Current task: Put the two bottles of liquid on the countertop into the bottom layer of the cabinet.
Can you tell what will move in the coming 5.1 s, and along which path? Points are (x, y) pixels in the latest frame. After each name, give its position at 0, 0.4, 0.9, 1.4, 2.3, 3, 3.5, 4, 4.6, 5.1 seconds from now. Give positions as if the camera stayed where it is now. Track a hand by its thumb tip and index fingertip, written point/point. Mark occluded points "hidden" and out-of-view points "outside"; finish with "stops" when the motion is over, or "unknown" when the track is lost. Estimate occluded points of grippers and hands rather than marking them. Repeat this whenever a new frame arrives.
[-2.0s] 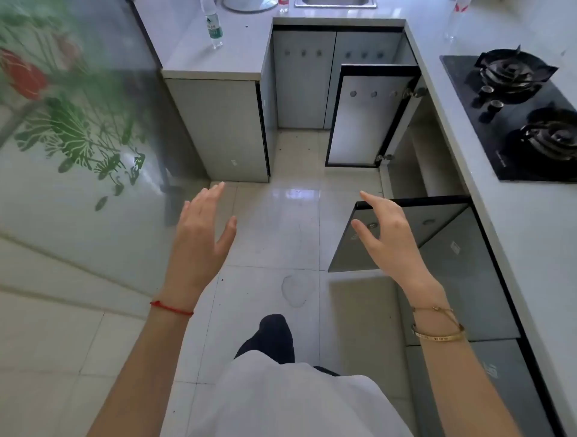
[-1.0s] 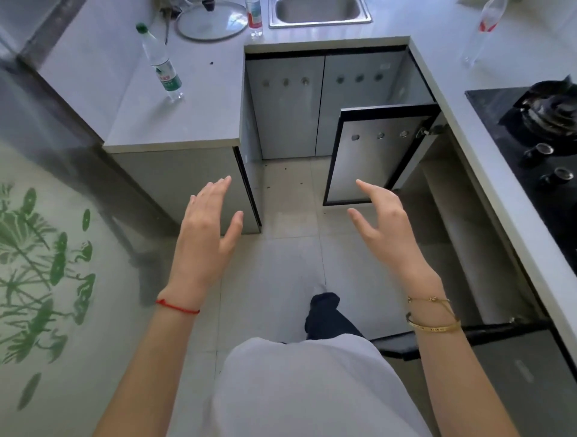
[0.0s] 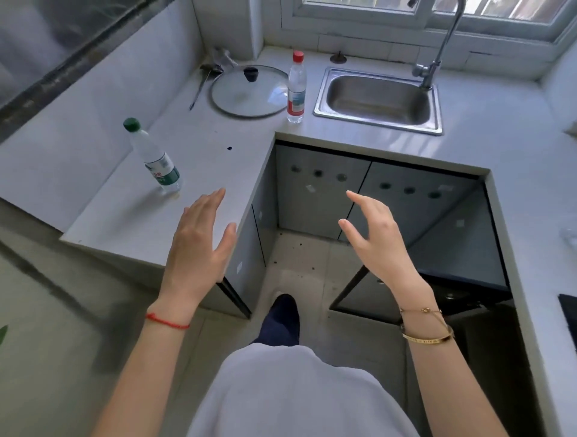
green-capped water bottle: (156, 160) (156, 160) (156, 160) (156, 160) (182, 152) (236, 109) (242, 112) (245, 127) (243, 169) (290, 231)
red-capped bottle with red and blue label: (296, 90) (296, 90) (296, 90) (296, 90) (296, 90) (297, 102) (297, 103) (298, 122) (305, 170) (349, 258)
left hand: (230, 224)/(220, 191) (228, 155)/(217, 129) (201, 142)/(186, 119) (151, 122)/(128, 101) (171, 118)/(164, 104) (231, 74)/(227, 58) (239, 80)/(234, 62) (241, 99)/(236, 80) (239, 146)/(241, 123) (290, 211)/(306, 193)
right hand: (343, 221)/(349, 193) (313, 143)/(317, 122) (279, 118)/(279, 99) (248, 94)/(244, 76) (257, 82)/(253, 65) (297, 59)/(298, 48) (297, 65)/(299, 55) (301, 76)/(301, 63) (303, 134)/(310, 120) (354, 238)/(367, 224)

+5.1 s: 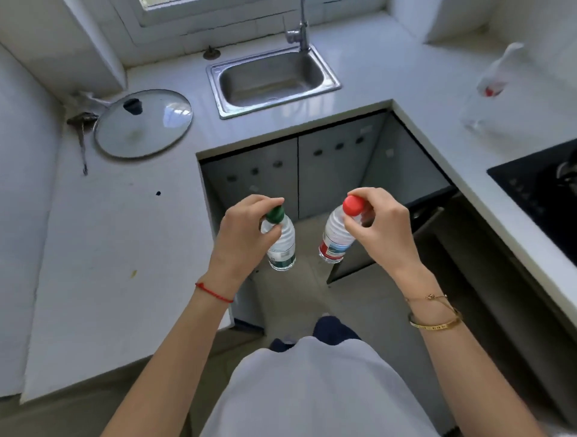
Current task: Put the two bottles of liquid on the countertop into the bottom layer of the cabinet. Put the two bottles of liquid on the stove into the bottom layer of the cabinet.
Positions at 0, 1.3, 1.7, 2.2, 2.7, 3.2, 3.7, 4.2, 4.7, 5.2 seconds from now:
green-capped water bottle: (280, 241) (428, 256) (415, 262) (415, 259) (420, 255) stops
red-capped bottle with red and blue label: (340, 232) (448, 276) (425, 279) (427, 273) (426, 266) stops
left hand: (276, 225)/(281, 200) (430, 251)/(443, 243) (414, 258)/(424, 252) (419, 256)/(427, 251) (425, 253)/(431, 248) (424, 253)/(433, 244) (414, 259)/(423, 251) (419, 256)/(426, 246) (450, 231)/(462, 217) (466, 212)/(480, 191)
right hand: (346, 216)/(350, 198) (458, 275)/(465, 268) (429, 278)/(437, 273) (431, 270)/(438, 267) (431, 261)/(436, 260) (430, 264)/(438, 262) (431, 277)/(443, 272) (442, 270)/(455, 265) (493, 272)/(515, 262) (569, 290)/outside

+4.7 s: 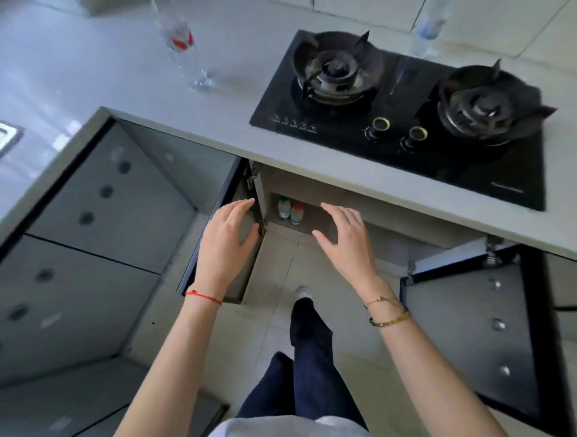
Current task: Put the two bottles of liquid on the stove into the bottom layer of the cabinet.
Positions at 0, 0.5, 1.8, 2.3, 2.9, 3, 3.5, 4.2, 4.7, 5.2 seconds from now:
white-capped bottle with red and white label: (181, 43) (181, 43) (181, 43) (197, 61) (300, 33) (319, 30) (371, 33) (374, 40) (345, 119) (306, 226)
clear bottle with pale blue cap and label: (431, 23) (431, 23) (431, 23) (431, 23) (431, 23) (431, 23) (433, 23) outside (411, 113) (364, 236)
left hand: (253, 226)/(251, 202) (230, 225)/(222, 189) outside outside outside outside outside outside (364, 76)/(378, 43) (311, 209)/(326, 183)
right hand: (316, 230)/(324, 205) (366, 224)/(379, 189) outside outside outside outside outside outside (451, 66)/(465, 44) (387, 220)/(396, 206)

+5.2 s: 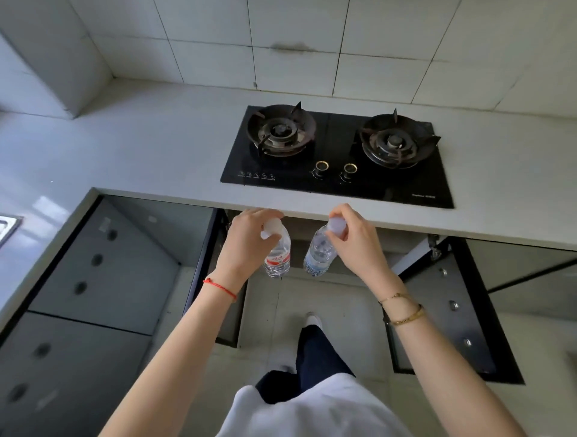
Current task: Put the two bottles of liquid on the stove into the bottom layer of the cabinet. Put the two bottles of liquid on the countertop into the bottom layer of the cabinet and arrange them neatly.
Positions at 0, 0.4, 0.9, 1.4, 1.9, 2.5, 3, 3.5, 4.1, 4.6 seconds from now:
white-capped bottle with red and white label: (277, 250) (285, 252) (299, 247) (289, 259) (288, 254) stops
clear bottle with pale blue cap and label: (323, 249) (321, 258) (316, 251) (300, 263) (299, 255) stops
left hand: (275, 233)/(282, 213) (282, 240)/(290, 224) (298, 246)/(302, 235) (287, 258)/(289, 253) (286, 250)/(289, 244) (287, 251)/(289, 240) (280, 263)/(280, 252) (274, 265)/(273, 251) (273, 286)/(272, 257) (376, 335)/(382, 301)
right hand: (329, 231)/(331, 220) (327, 245)/(324, 230) (320, 243)/(317, 237) (302, 259)/(300, 253) (302, 251)/(299, 247) (300, 253)/(300, 244) (303, 260)/(304, 250) (311, 261)/(313, 247) (358, 288)/(367, 262) (465, 384)/(486, 355)

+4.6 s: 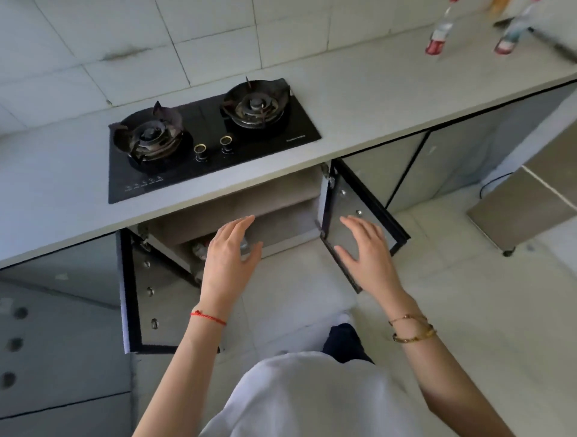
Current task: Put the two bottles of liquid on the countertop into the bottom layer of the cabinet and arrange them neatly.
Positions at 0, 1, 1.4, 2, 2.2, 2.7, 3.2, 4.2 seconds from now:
red-capped bottle with red and white label: (440, 32) (440, 32) (440, 32) (440, 32) (440, 32) (443, 33) (442, 38) (491, 87)
red-capped bottle with red and blue label: (514, 31) (514, 31) (514, 31) (514, 31) (514, 31) (513, 30) (515, 29) (522, 70)
left hand: (258, 244)/(251, 217) (514, 155)/(510, 132) (509, 84)/(508, 65) (503, 14)/outside outside (464, 2)/outside (458, 9)/(461, 4) (525, 55)/(525, 42)
right hand: (337, 245)/(343, 218) outside (562, 99)/(570, 82) (554, 19)/(563, 3) (553, 0)/outside (527, 5)/outside (531, 4)/outside (544, 46)/(539, 34)

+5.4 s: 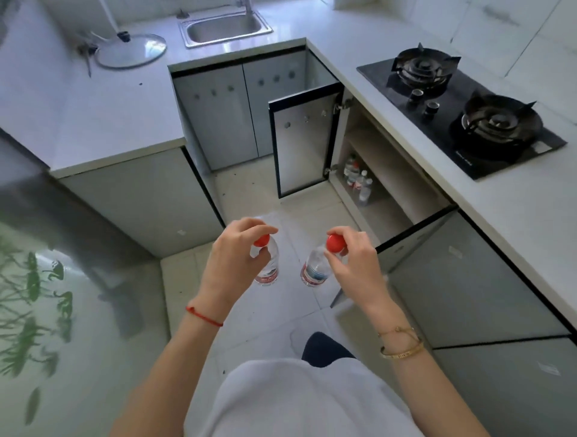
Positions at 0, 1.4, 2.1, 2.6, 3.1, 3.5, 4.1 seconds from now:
red-capped bottle with red and white label: (266, 260) (339, 114) (365, 177) (368, 198) stops
red-capped bottle with red and blue label: (320, 263) (358, 125) (371, 183) (372, 204) stops
left hand: (262, 250)/(274, 233) (336, 105)/(346, 102) (362, 171)/(370, 172) (367, 194)/(372, 195) (373, 196)/(379, 197) stops
right hand: (324, 254)/(327, 234) (362, 122)/(370, 115) (374, 183)/(380, 180) (375, 205)/(380, 201) (381, 205)/(386, 203) stops

